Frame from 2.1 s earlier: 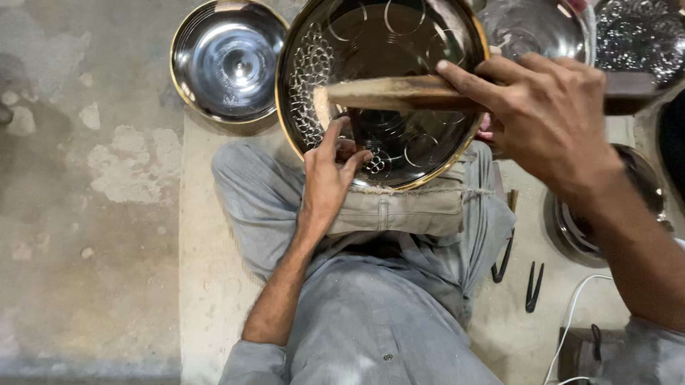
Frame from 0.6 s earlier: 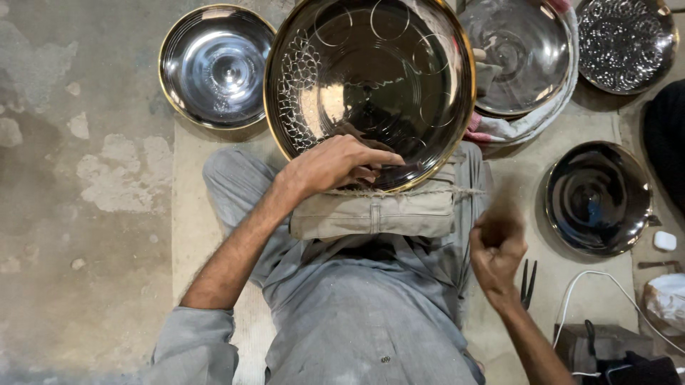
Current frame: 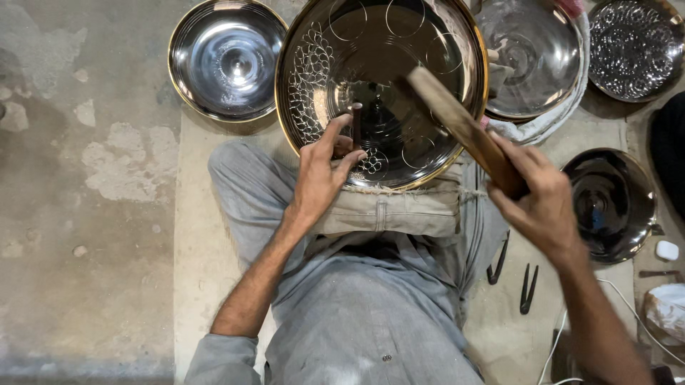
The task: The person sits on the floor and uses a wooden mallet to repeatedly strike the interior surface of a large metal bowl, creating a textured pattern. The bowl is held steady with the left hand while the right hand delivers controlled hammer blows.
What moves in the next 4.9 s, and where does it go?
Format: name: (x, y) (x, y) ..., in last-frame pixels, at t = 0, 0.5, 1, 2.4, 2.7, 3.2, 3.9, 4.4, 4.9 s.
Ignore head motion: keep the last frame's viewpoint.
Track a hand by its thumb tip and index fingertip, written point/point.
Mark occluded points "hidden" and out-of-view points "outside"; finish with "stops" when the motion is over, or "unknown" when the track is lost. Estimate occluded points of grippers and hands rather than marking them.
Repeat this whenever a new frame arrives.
wooden mallet: (487, 153) (465, 88) (484, 172) (483, 190) (468, 124) (479, 95) (476, 125) (481, 169) (479, 219)
small metal punch: (356, 127) (356, 126) (400, 149) (365, 135) (348, 136) (346, 140) (378, 133) (392, 144) (403, 165)
left hand: (365, 152)/(354, 116) (364, 153)/(352, 119) (380, 171)/(403, 137) (372, 155)/(368, 122) (365, 157)/(342, 125) (365, 158)/(343, 125) (375, 163)/(373, 125) (381, 170)/(391, 131) (381, 177)/(409, 153)
right hand: (486, 187)/(497, 134) (477, 126)/(461, 70) (472, 209)/(489, 178) (478, 213)/(493, 177) (481, 150)/(477, 105) (467, 105)/(431, 67) (489, 164)/(474, 111) (488, 192)/(493, 136) (477, 234)/(491, 204)

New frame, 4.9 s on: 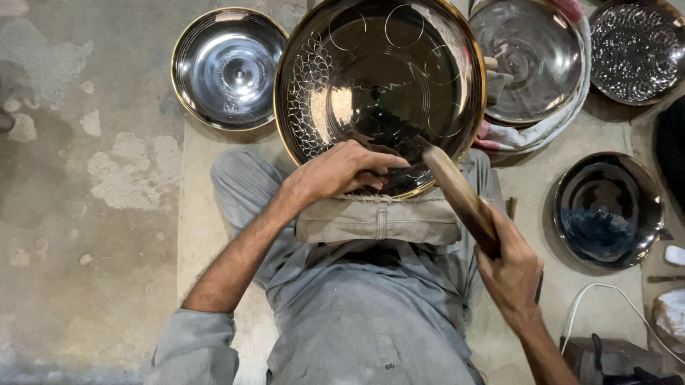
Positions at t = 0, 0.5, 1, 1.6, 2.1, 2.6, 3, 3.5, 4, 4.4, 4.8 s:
wooden mallet: (482, 225) (488, 226) (512, 216) (487, 177) (477, 101) (493, 99) (478, 92) (502, 140) (484, 213) (490, 227) (519, 212)
small metal punch: (405, 171) (408, 161) (411, 169) (389, 150) (345, 153) (351, 148) (366, 139) (393, 146) (408, 174) (409, 155) (417, 171)
left hand: (383, 183)/(410, 160) (386, 181)/(409, 150) (388, 181)/(415, 154) (379, 174)/(387, 139) (370, 164)/(344, 132) (373, 165)/(353, 131) (375, 166)/(366, 130) (382, 176)/(388, 135) (388, 187)/(416, 159) (390, 181)/(410, 147) (386, 182)/(419, 158)
right hand: (480, 240)/(494, 209) (477, 246)/(498, 207) (492, 228)/(520, 191) (497, 203)/(496, 151) (496, 117)/(480, 75) (477, 115)/(454, 80) (491, 132)/(470, 88) (497, 187)/(494, 134) (485, 232)/(504, 192) (486, 245)/(503, 202) (496, 225)/(529, 189)

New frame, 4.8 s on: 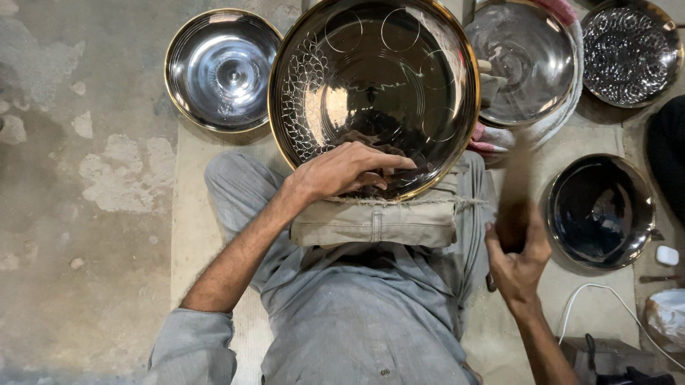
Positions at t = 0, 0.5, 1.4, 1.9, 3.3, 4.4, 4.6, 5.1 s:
wooden mallet: (514, 214) (510, 208) (480, 128) (485, 88) (491, 153) (487, 228) (490, 217) (501, 214)
small metal punch: (412, 173) (410, 170) (357, 142) (347, 154) (392, 153) (399, 152) (402, 151) (410, 168)
left hand: (381, 184)/(414, 160) (384, 185)/(409, 156) (369, 167)/(352, 133) (367, 167)/(345, 132) (384, 178)/(393, 138) (382, 176)/(401, 142) (386, 177)/(405, 139) (386, 181)/(414, 155)
right hand: (491, 226)/(523, 191) (490, 215)/(516, 182) (502, 149)/(486, 111) (481, 103)/(451, 67) (495, 190)/(491, 134) (484, 248)/(498, 206) (488, 241)/(505, 198) (493, 226)/(507, 189)

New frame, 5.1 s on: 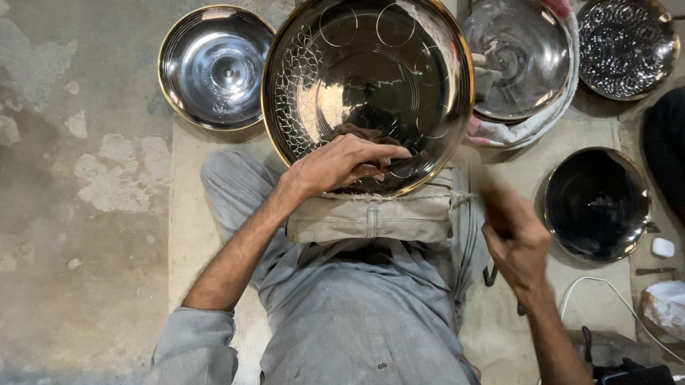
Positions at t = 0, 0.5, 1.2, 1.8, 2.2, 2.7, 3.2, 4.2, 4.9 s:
wooden mallet: (498, 209) (485, 178) (496, 86) (470, 77) (491, 97) (495, 123) (488, 162) (484, 216) (493, 208)
small metal punch: (406, 164) (396, 153) (364, 136) (349, 141) (355, 144) (375, 141) (392, 152) (403, 158) (406, 161)
left hand: (382, 177)/(410, 151) (381, 174)/(398, 137) (369, 165)/(360, 128) (367, 160)/(343, 130) (363, 159)/(348, 126) (377, 169)/(370, 126) (382, 177)/(394, 139) (381, 180)/(408, 149) (384, 175)/(415, 148)
right hand: (489, 221)/(503, 183) (492, 198)/(500, 153) (492, 127)/(486, 76) (486, 99)/(463, 53) (470, 114)/(448, 81) (496, 133)/(476, 97) (496, 183)/(494, 137) (484, 239)/(497, 197) (483, 226)/(509, 194)

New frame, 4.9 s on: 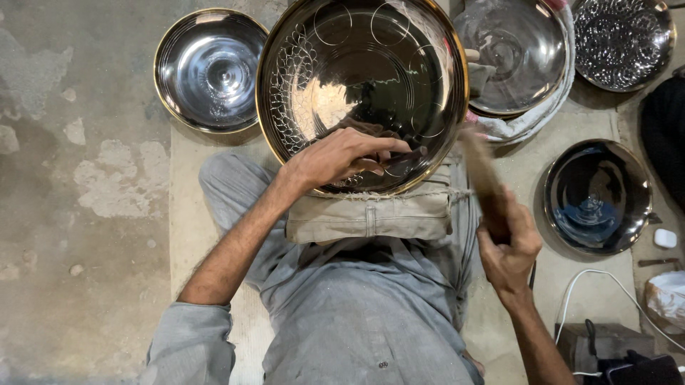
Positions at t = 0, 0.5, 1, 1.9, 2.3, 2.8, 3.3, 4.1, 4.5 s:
wooden mallet: (492, 203) (491, 188) (492, 122) (493, 103) (501, 89) (497, 105) (495, 125) (493, 162) (494, 178)
small metal punch: (405, 158) (402, 152) (376, 137) (352, 138) (351, 139) (364, 136) (378, 139) (390, 141) (402, 155)
left hand: (382, 173)/(413, 145) (382, 171)/(405, 140) (372, 161)/(374, 121) (363, 155)/(347, 123) (368, 155)/(345, 125) (373, 157)/(359, 120) (377, 165)/(376, 124) (380, 166)/(391, 128) (384, 170)/(412, 141)
right hand: (483, 222)/(508, 189) (488, 206)/(503, 170) (495, 147)/(498, 101) (495, 115)/(465, 84) (476, 116)/(454, 77) (493, 111)/(462, 89) (498, 136)/(478, 103) (507, 192)/(497, 137) (500, 202)/(505, 154)

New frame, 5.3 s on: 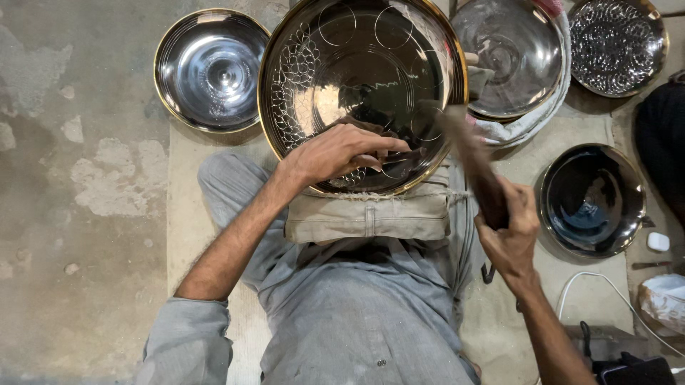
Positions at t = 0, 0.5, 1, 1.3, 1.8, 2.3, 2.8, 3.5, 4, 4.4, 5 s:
wooden mallet: (487, 192) (490, 179) (483, 127) (485, 94) (475, 80) (477, 86) (438, 85) (450, 66) (473, 81) (482, 99) (495, 116)
small metal punch: (401, 157) (399, 147) (375, 128) (368, 123) (344, 136) (347, 134) (341, 140) (352, 131) (367, 126) (372, 125) (371, 118)
left hand: (383, 170)/(416, 146) (378, 163)/(401, 130) (369, 151)/(372, 115) (365, 148)/(364, 110) (361, 149)/(337, 121) (365, 148)/(338, 118) (362, 148)/(329, 121) (370, 149)/(347, 119) (373, 150)/(360, 115) (372, 152)/(367, 115) (376, 143)/(373, 101)
right hand: (482, 210)/(498, 173) (487, 192)/(500, 155) (499, 150)/(489, 105) (491, 108)/(468, 71) (457, 98)/(422, 69) (466, 104)/(421, 75) (445, 110)/(404, 64) (456, 88)/(426, 56) (482, 106)/(454, 68) (487, 122)/(467, 75) (506, 147)/(502, 88)

